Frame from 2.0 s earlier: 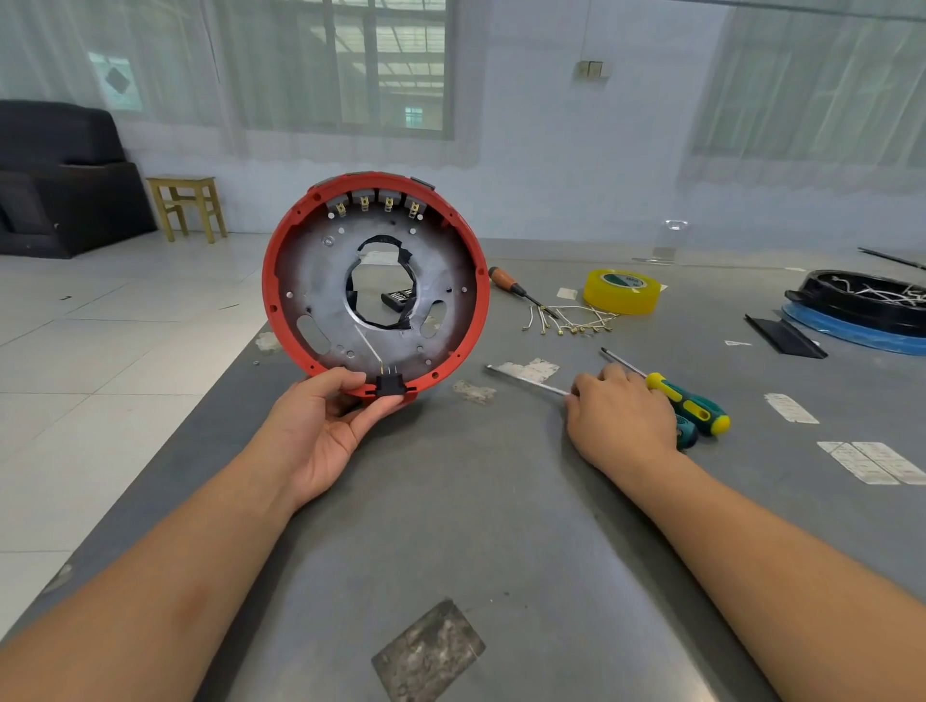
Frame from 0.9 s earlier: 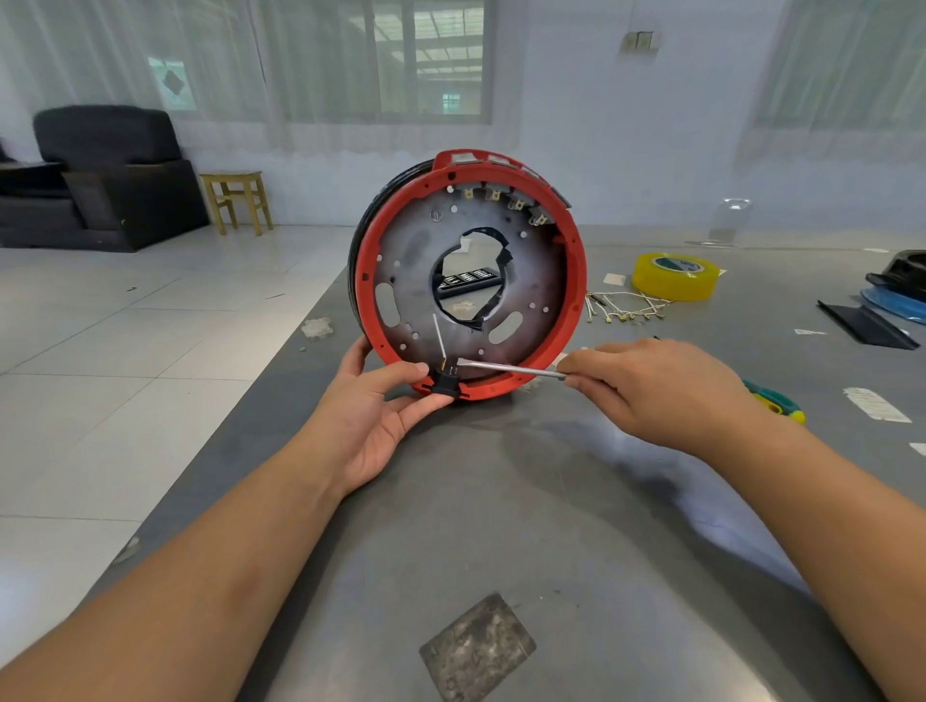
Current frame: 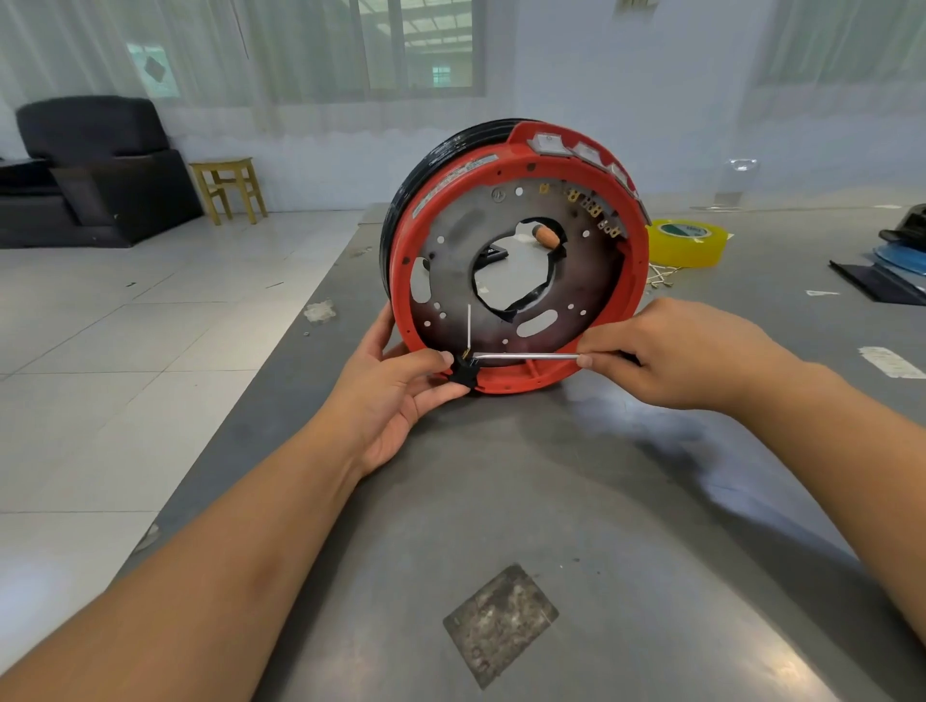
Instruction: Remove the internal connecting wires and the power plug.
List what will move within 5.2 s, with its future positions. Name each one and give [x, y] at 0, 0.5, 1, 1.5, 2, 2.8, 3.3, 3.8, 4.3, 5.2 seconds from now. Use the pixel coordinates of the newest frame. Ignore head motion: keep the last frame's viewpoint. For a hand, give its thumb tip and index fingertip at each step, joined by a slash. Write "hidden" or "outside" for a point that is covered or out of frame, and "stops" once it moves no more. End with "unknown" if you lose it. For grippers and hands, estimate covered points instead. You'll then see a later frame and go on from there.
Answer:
round appliance base with red plastic ring: [515, 258] [479, 243] [478, 248] [455, 245] [437, 255] [473, 375] [465, 381] [468, 398] [490, 397] [493, 397]
teal and black flathead screwdriver: [611, 358] [597, 362] [595, 365] [623, 334] [677, 354] [680, 384] stops
short white wire with brass terminals: [469, 327] [442, 315] [435, 314] hidden hidden hidden [370, 350] [370, 350] [435, 332] [435, 333]
small black power plug socket: [464, 371] [454, 361] [455, 361] [446, 355] [428, 341] [373, 344] [377, 328] [423, 312] [447, 306] [447, 306]
left hand: [455, 368]/[430, 307] [438, 359]/[426, 320] [439, 353]/[414, 309] [429, 344]/[399, 310] [410, 330]/[379, 323] [382, 308]/[364, 365] [377, 305]/[390, 320] [381, 346]/[396, 324] [393, 333]/[414, 317] [392, 333]/[414, 328]
right hand: [582, 350]/[582, 367] [571, 350]/[577, 365] [571, 356]/[588, 369] [608, 327]/[595, 328] [662, 337]/[655, 337] [601, 368]/[556, 299] [566, 412]/[540, 353] [496, 434]/[509, 405] [495, 335]/[454, 315] [493, 342]/[445, 319]

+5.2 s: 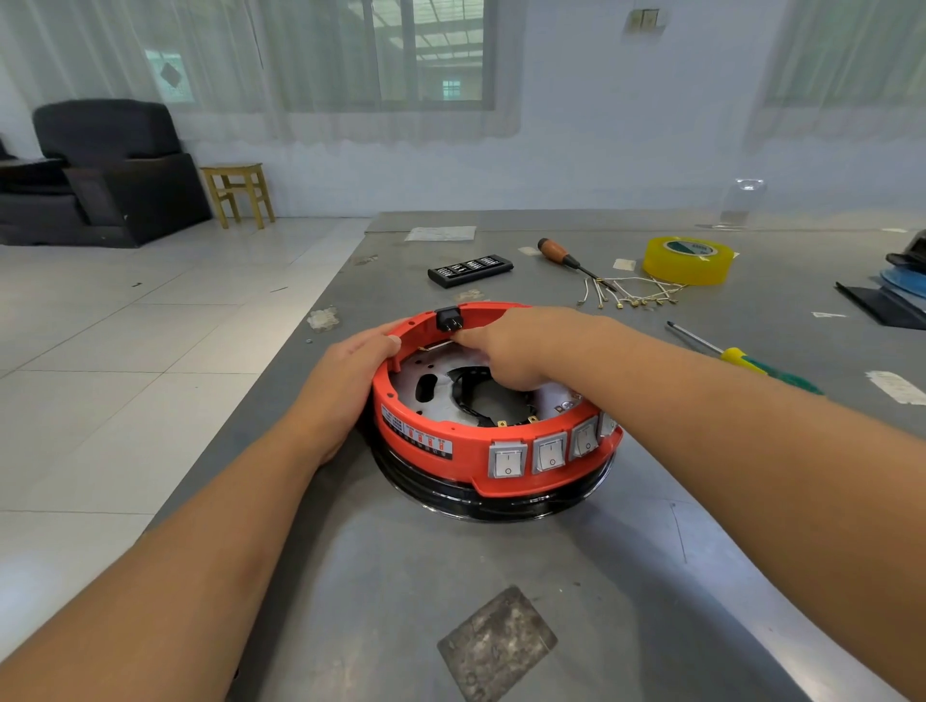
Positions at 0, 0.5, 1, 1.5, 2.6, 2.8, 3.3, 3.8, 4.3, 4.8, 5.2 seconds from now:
round appliance base with red plastic ring: [495, 411] [493, 410] [495, 411] [493, 417] [500, 409] [501, 410] [511, 415] [506, 415] [508, 416] [506, 412] [486, 392]
short white wire with brass terminals: [438, 344] [463, 358] [461, 357] [460, 317] [518, 239] [587, 257] [557, 291] [556, 298] [547, 288] [552, 296] [552, 296]
small black power plug socket: [449, 318] [449, 318] [449, 318] [449, 318] [449, 318] [449, 318] [449, 318] [449, 318] [449, 318] [449, 318] [423, 318]
left hand: [395, 344]/[417, 339] [393, 343]/[415, 332] [393, 344]/[407, 317] [459, 318]/[467, 330] [424, 300]/[446, 305] [409, 323]/[442, 333] [395, 320]/[434, 338] [395, 323]/[435, 335] [396, 326]/[435, 336] [399, 344]/[436, 339] [378, 347]/[419, 338]
right hand: [496, 355]/[448, 330] [487, 343]/[475, 354] [484, 348]/[486, 354] [478, 298]/[467, 290] [536, 272]/[533, 273] [601, 281]/[595, 279] [566, 291]/[571, 297] [567, 291]/[553, 288] [549, 300]/[556, 316] [549, 275]/[548, 293] [564, 345]/[575, 325]

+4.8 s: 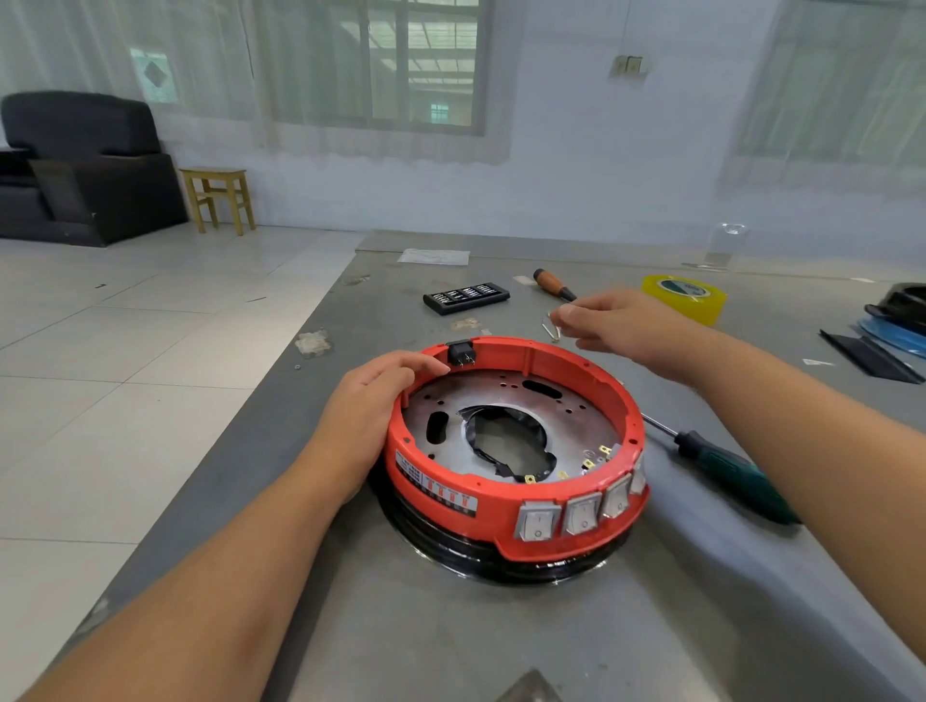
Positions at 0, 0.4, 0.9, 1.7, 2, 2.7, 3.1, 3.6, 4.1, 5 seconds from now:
round appliance base with red plastic ring: [512, 456] [496, 436] [467, 433] [476, 417] [474, 407] [464, 408] [463, 406] [465, 405] [467, 406] [455, 404]
small black power plug socket: [460, 353] [432, 354] [439, 386] [451, 439] [491, 430] hidden hidden hidden hidden [466, 418]
left hand: [401, 378]/[441, 375] [380, 381]/[425, 374] [392, 377]/[427, 388] [414, 363]/[426, 415] [451, 425]/[445, 421] [384, 388]/[409, 369] [368, 372]/[394, 364] [366, 375]/[392, 365] [368, 368]/[392, 367] [517, 344]/[491, 383]
right hand: [557, 312]/[554, 329] [585, 392]/[589, 368] [522, 435]/[533, 455] [542, 399]/[525, 427] [564, 378]/[542, 392] [390, 367]/[445, 416] [381, 368]/[439, 413] [381, 368]/[456, 417] [394, 351]/[452, 414] [537, 374]/[519, 408]

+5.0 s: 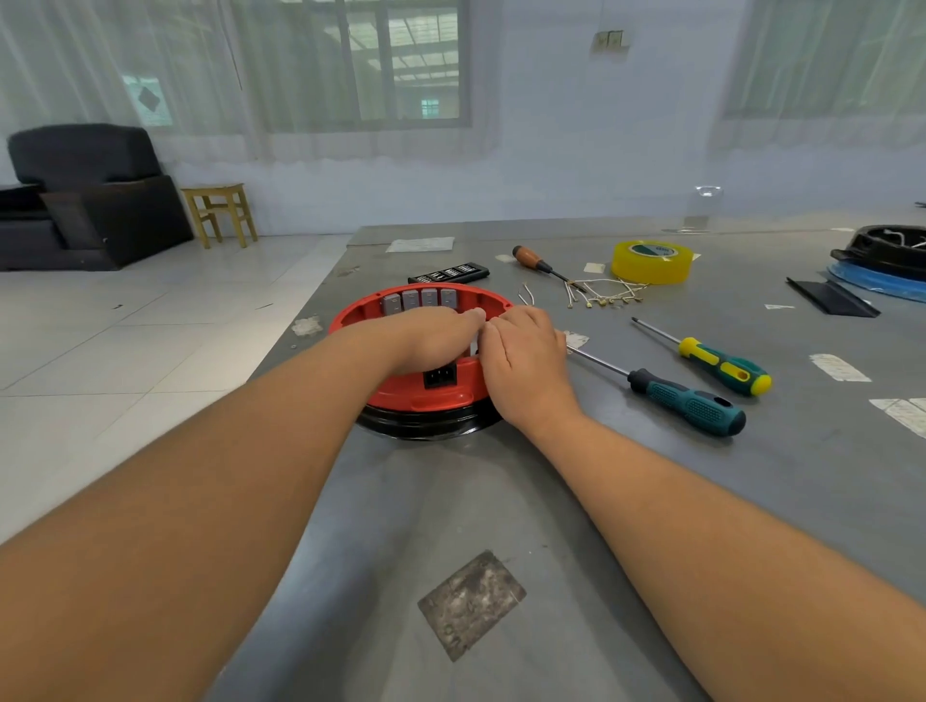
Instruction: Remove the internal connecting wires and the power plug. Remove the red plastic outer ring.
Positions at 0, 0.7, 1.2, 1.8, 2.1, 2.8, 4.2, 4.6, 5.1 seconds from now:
round appliance base with red plastic ring: [427, 362] [429, 363] [429, 362] [425, 369] [427, 368] [427, 368] [417, 343] [418, 347] [424, 352]
teal and black flathead screwdriver: [650, 385] [650, 385] [650, 385] [650, 385] [650, 385] [650, 385] [650, 385] [650, 385] [667, 377]
small black power plug socket: [440, 375] [441, 378] [442, 368] [442, 342] [442, 327] [473, 307] [551, 305] stops
left hand: [477, 304]/[463, 344] [470, 306]/[452, 330] [437, 304]/[440, 308] [452, 244]/[451, 333] [442, 233]/[465, 321] [470, 312]/[477, 288] [483, 354]/[455, 377] [485, 355]/[458, 377] [491, 375]/[472, 361]
right hand: [495, 328]/[485, 361] [493, 325]/[481, 358] [492, 326]/[481, 358] [447, 346]/[452, 316] [437, 343]/[444, 306] [483, 326]/[479, 294] [554, 313]/[551, 302] [555, 325]/[564, 322] [630, 367]/[615, 356]

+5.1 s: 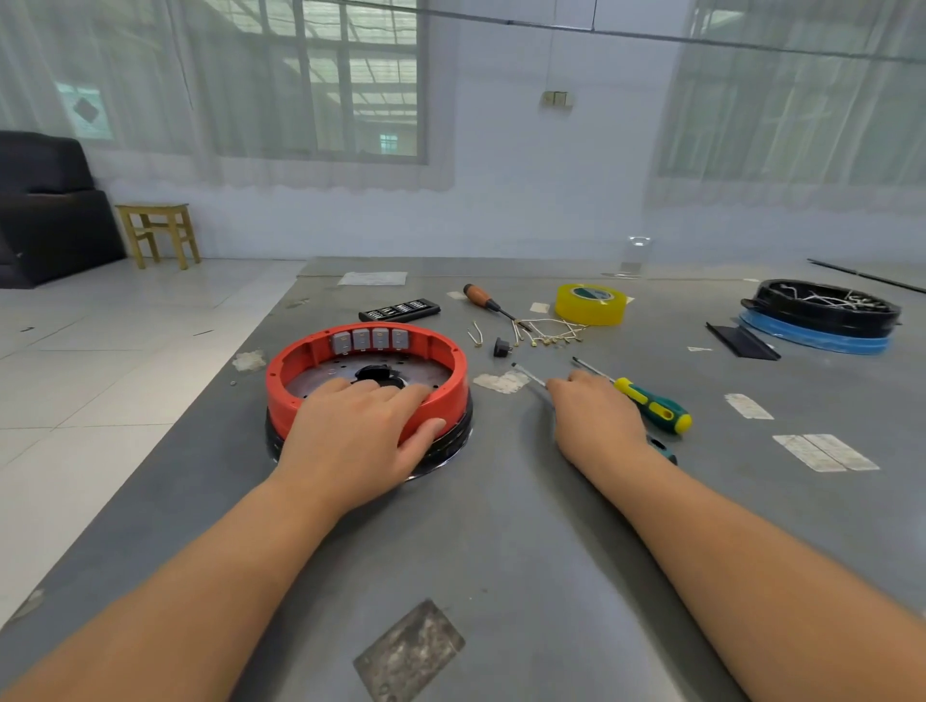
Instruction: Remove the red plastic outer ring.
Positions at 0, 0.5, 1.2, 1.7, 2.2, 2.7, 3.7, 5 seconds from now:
round appliance base with red plastic ring: [369, 394] [369, 399] [376, 411] [393, 389] [390, 397] [382, 385] [390, 384] [375, 386]
teal and black flathead screwdriver: [600, 417] [624, 419] [621, 421] [621, 421] [621, 421] [620, 416] [523, 397] [533, 448]
left hand: [435, 416]/[418, 401] [433, 432]/[403, 416] [355, 390]/[344, 432] [429, 419]/[401, 418] [388, 403]/[375, 417] [371, 401]/[365, 391] [368, 381]/[337, 310] [358, 395]/[371, 376]
right hand: [569, 406]/[555, 395] [588, 402]/[579, 399] [467, 428]/[449, 363] [436, 422]/[458, 372] [407, 434]/[448, 383] [573, 401]/[576, 387] [501, 396]/[488, 379] [495, 425]/[533, 450]

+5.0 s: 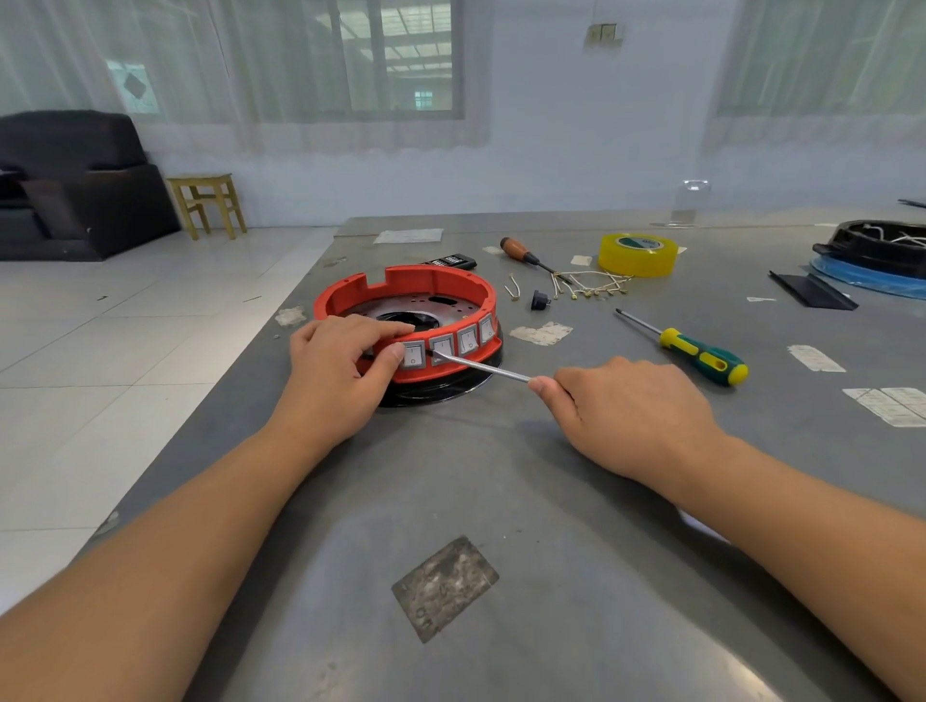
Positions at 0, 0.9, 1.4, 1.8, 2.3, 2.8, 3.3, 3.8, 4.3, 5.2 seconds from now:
teal and black flathead screwdriver: [572, 389] [581, 379] [556, 329] [537, 318] [554, 333] [561, 354] [570, 372] [571, 376] [560, 363] [534, 334]
left hand: [394, 343]/[406, 324] [396, 338]/[411, 334] [394, 335]/[416, 326] [407, 339]/[428, 329] [410, 348]/[427, 327] [408, 346]/[424, 328] [408, 348]/[421, 331] [408, 347]/[421, 329] [408, 346]/[430, 328] [414, 342]/[435, 334]
right hand: [532, 371]/[572, 399] [515, 367]/[582, 384] [524, 306]/[568, 331] [531, 292]/[545, 317] [526, 315]/[558, 329] [524, 350]/[568, 356] [523, 365]/[581, 389] [522, 368]/[582, 393] [512, 365]/[572, 380] [500, 345]/[548, 348]

